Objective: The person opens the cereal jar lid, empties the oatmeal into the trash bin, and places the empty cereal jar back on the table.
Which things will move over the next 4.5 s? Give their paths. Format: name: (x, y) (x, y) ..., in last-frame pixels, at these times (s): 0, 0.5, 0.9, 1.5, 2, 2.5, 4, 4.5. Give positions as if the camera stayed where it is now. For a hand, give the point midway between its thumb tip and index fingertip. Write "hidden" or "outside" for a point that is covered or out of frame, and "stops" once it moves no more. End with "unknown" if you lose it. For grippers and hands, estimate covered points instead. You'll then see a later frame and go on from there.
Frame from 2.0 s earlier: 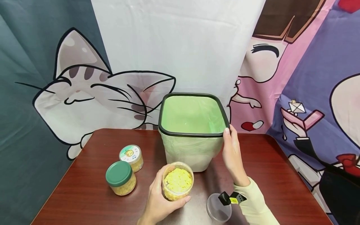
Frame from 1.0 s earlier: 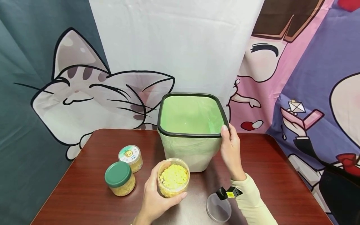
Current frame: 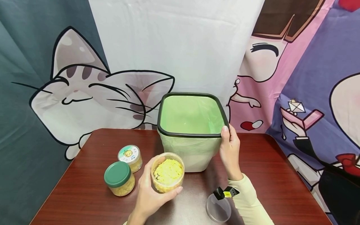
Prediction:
clear plastic cereal jar: (168, 173) (169, 172) (169, 170) (170, 167) (171, 166) (170, 165) (171, 162) (170, 159)
left hand: (171, 174) (171, 173) (172, 171) (173, 168) (173, 167) (173, 166) (174, 161) (174, 160)

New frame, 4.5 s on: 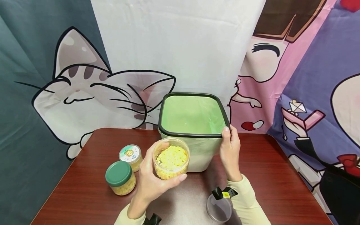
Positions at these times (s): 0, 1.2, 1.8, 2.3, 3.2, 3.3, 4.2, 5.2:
clear plastic cereal jar: (171, 159) (173, 152) (174, 151) (173, 149) (172, 144) (172, 143) (171, 137) (173, 130)
left hand: (175, 159) (176, 154) (177, 151) (177, 149) (175, 142) (175, 141) (174, 137) (175, 129)

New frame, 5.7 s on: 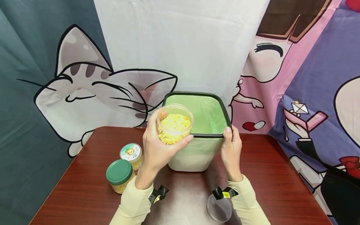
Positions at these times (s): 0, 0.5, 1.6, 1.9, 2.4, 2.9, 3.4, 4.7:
clear plastic cereal jar: (175, 124) (176, 120) (177, 116) (177, 116) (179, 114) (177, 113) (177, 111) (179, 111)
left hand: (177, 124) (178, 120) (177, 115) (178, 115) (179, 114) (178, 112) (178, 109) (182, 110)

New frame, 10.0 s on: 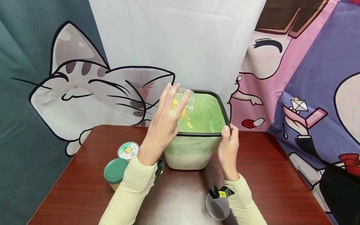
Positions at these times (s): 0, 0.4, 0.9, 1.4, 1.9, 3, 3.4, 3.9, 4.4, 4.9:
left hand: (176, 106) (175, 105) (179, 106) (177, 106) (183, 104) (185, 105) (182, 107) (184, 109) (181, 107) (177, 105)

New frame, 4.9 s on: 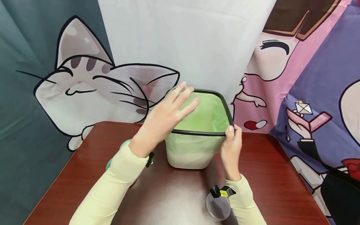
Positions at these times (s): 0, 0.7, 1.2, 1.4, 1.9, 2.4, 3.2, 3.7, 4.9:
clear plastic cereal jar: (181, 103) (181, 108) (179, 104) (180, 104) (179, 108) (179, 106) (179, 109) (178, 111) (179, 120)
left hand: (183, 105) (184, 107) (176, 104) (175, 105) (174, 107) (175, 106) (176, 109) (177, 112) (178, 123)

